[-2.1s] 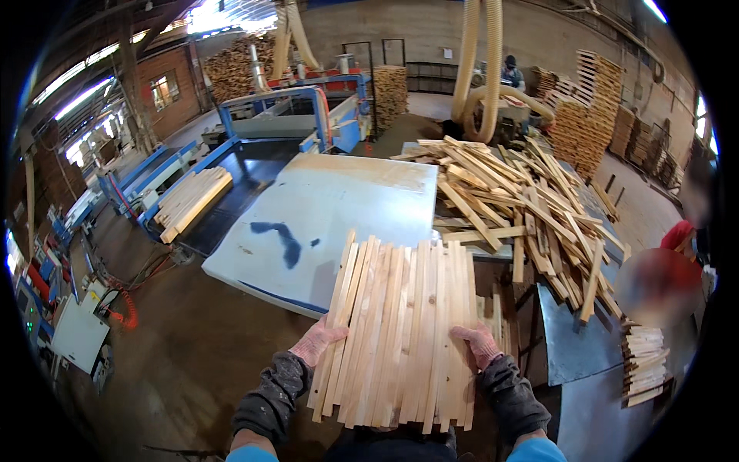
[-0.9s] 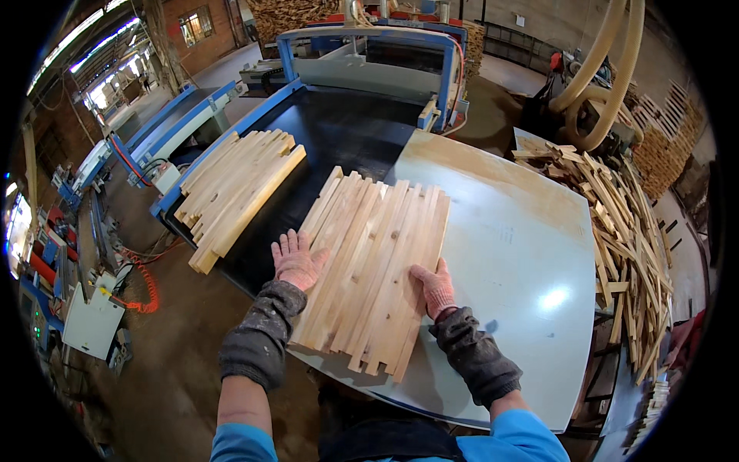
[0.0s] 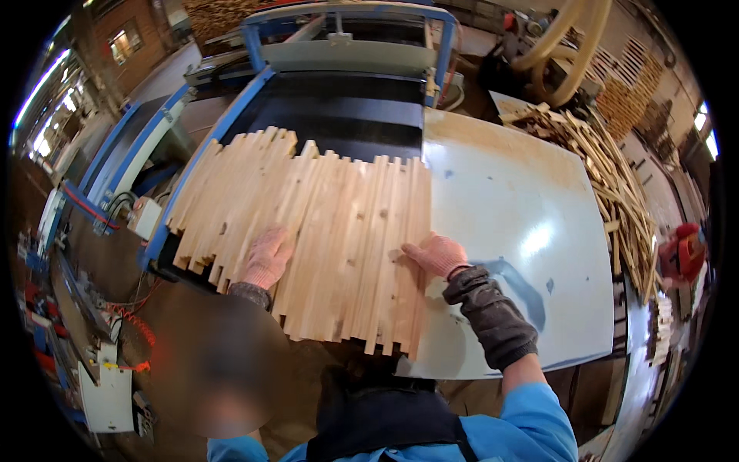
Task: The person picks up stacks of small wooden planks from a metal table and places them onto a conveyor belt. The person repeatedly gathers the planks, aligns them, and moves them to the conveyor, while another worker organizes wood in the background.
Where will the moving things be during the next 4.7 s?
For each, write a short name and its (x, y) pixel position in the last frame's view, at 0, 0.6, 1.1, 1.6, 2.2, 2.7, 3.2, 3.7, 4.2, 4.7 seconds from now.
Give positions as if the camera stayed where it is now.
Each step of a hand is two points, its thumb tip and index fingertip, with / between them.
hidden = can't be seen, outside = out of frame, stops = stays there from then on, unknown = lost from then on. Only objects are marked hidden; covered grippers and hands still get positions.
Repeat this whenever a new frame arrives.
bundle of wooden planks: (352, 248) (341, 248) (352, 250) (355, 249) (370, 112) (370, 112) (370, 112) (370, 112) hidden hidden
small bunch of wooden planks: hidden (426, 259) (448, 267) (447, 256) (447, 256) (447, 256) (447, 256) (447, 256) hidden hidden
left hand: (290, 250)/(279, 228) (290, 252)/(276, 228) (277, 250)/(264, 222) (152, 225)/(132, 208) (196, 285)/(205, 278) (261, 378)/(264, 384) (269, 345)/(270, 352) (336, 335)/(331, 341) (451, 392)/(439, 393) (485, 460)/(474, 457)
right hand: (404, 252)/(428, 245) (417, 231)/(437, 212) (439, 241)/(465, 212) (412, 260)/(423, 253) (404, 250)/(427, 237) (404, 252)/(424, 239) (357, 272)/(370, 258) (371, 436)/(376, 433) outside outside

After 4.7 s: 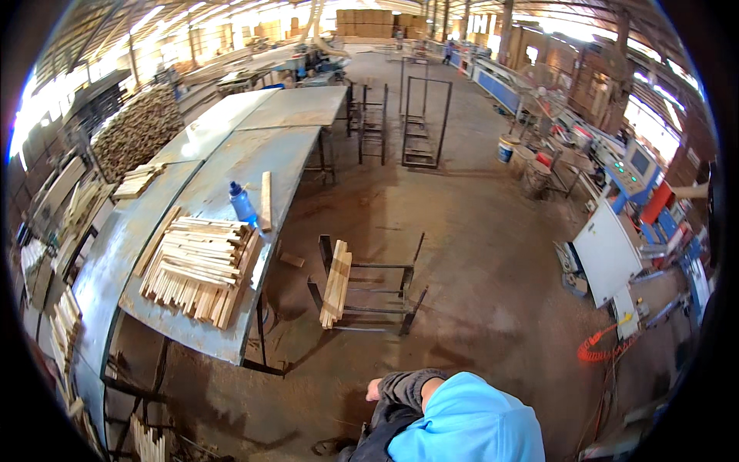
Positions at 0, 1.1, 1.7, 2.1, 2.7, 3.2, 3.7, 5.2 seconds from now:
bundle of wooden planks: (66, 329) (66, 329) (66, 329) (66, 329) (66, 329) (66, 329) (66, 324) (99, 334)
single wooden plank: hidden hidden hidden hidden (57, 333) (57, 333) (57, 333) (78, 339)
single wooden plank: hidden hidden hidden hidden hidden (69, 325) (68, 322) (96, 328)
left hand: (275, 434)/(287, 439) (226, 453)/(232, 456) (203, 448)/(210, 451) (133, 419)/(137, 421) (91, 373)/(96, 381) (70, 358)/(73, 370) (73, 357)/(76, 367) (102, 358)/(99, 367)
right hand: (371, 399)/(373, 397) (264, 389)/(267, 389) (177, 369)/(182, 369) (150, 357)/(153, 355) (97, 324)/(102, 317) (87, 316)/(87, 307) (83, 312)/(85, 304) (108, 314)/(115, 306)

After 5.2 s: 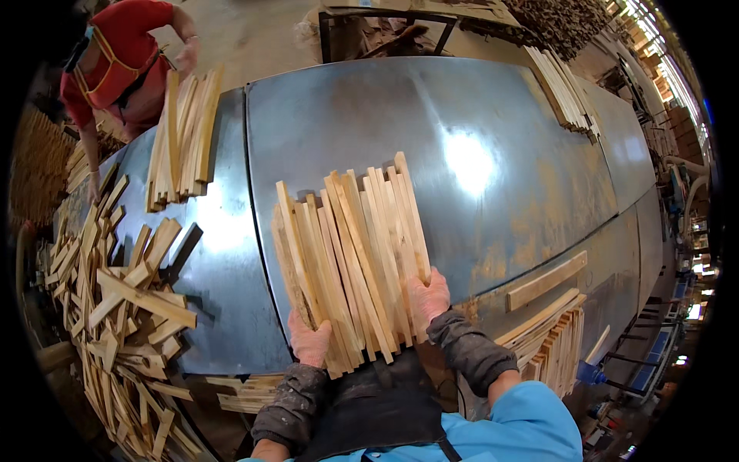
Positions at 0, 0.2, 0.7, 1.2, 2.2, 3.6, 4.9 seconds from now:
single wooden plank: (300, 254) (302, 262) (302, 272) (364, 327) (551, 388) hidden hidden
single wooden plank: (361, 260) (364, 255) (361, 263) (354, 255) (340, 238) (275, 423) (269, 414)
left hand: (326, 318)/(296, 301) (334, 317)/(298, 298) (323, 365)/(301, 352) (327, 373)/(320, 360) (351, 291)/(340, 283) (324, 427)/(314, 427) (303, 410)/(303, 408)
right hand: (413, 274)/(431, 263) (381, 290)/(405, 264) (305, 319)/(327, 285) (372, 358)/(363, 340) (518, 417)/(530, 411) (453, 357)/(453, 332) (404, 406)/(410, 386)

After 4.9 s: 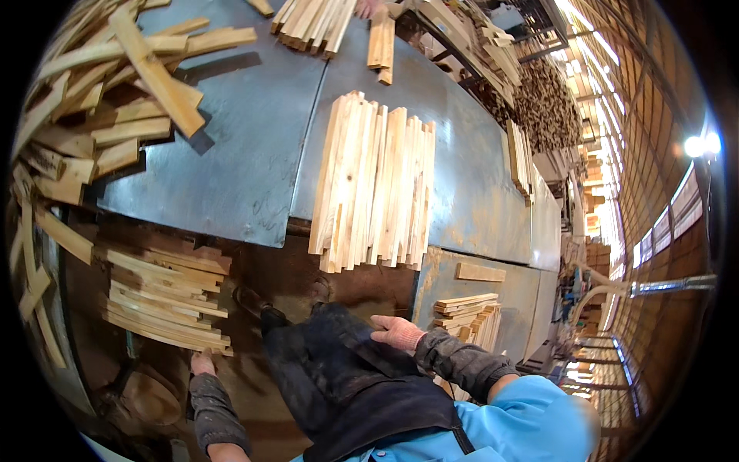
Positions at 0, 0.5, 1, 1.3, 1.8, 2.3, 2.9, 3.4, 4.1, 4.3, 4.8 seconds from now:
bundle of wooden planks: (375, 182) (375, 182) (372, 184) (372, 185) (377, 181) (409, 166) (369, 182) (365, 183) (379, 188) (388, 192) (332, 183)
single wooden plank: hidden hidden (357, 186) (359, 183) (382, 174) (425, 147) hidden hidden hidden hidden hidden
left hand: (205, 346)/(203, 344) (331, 309)/(329, 304) (379, 278)/(373, 281) (373, 271)/(366, 271) (373, 238)/(355, 225) (424, 198)/(417, 196) (328, 192)/(305, 172) (279, 178)/(253, 157) (347, 184)/(323, 176) (359, 191)/(340, 184) (303, 220)/(273, 208)
right hand: (373, 335)/(374, 318) (378, 244)/(375, 230) (373, 113)/(374, 98) (367, 112)/(365, 107) (412, 100)/(408, 84) (451, 164)/(427, 156) (414, 203)/(414, 203) (428, 201)/(435, 194) (421, 201)/(416, 196) (428, 203)/(419, 197) (386, 176)/(369, 164)

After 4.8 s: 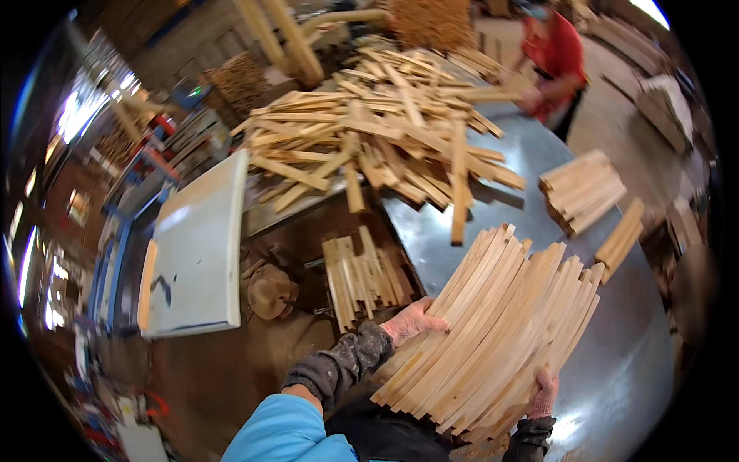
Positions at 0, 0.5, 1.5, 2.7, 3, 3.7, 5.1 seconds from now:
bundle of wooden planks: (497, 335) (259, 323) (174, 289) (163, 278) (156, 276) (154, 273) (148, 279)
single wooden plank: hidden hidden hidden (173, 266) (165, 266) (140, 269) hidden
left hand: (447, 327)/(446, 309) (226, 336)/(233, 323) (162, 293)/(164, 289) (176, 307)/(171, 285) (175, 300)/(168, 281) (137, 284)/(144, 279) (142, 292)/(142, 289)
right hand: (541, 372)/(543, 356) (313, 332)/(321, 307) (185, 275)/(193, 267) (180, 231)/(186, 223) (162, 227)/(173, 217) (190, 264)/(207, 258) (184, 269)/(196, 265)

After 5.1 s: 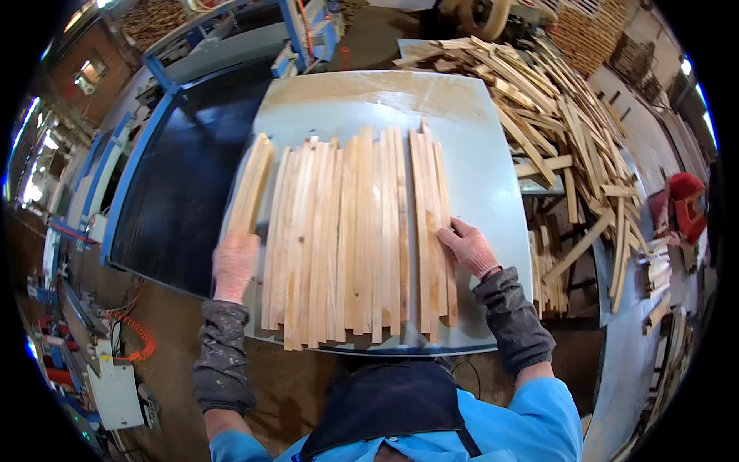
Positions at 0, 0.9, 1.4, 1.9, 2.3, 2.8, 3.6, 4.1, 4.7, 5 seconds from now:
small bunch of wooden planks: (244, 214) (211, 220) (155, 201) (114, 203) hidden hidden hidden hidden hidden hidden
bundle of wooden planks: (356, 240) (258, 229) (164, 218) (127, 209) (126, 205) (126, 205) hidden hidden hidden hidden
left hand: (252, 238)/(243, 228) (189, 221)/(210, 231) (155, 228)/(149, 220) (165, 330)/(167, 331) (224, 316)/(225, 321) (256, 324)/(255, 328) (353, 369)/(348, 363) (443, 353)/(437, 351) (487, 361)/(483, 356) (536, 354)/(531, 354)
right hand: (440, 231)/(442, 222) (347, 236)/(362, 228) (215, 225)/(229, 217) (157, 212)/(173, 209) (155, 267)/(158, 263) (245, 387)/(247, 380) outside/(398, 454) outside (550, 433)/(549, 434) (588, 411)/(586, 413)

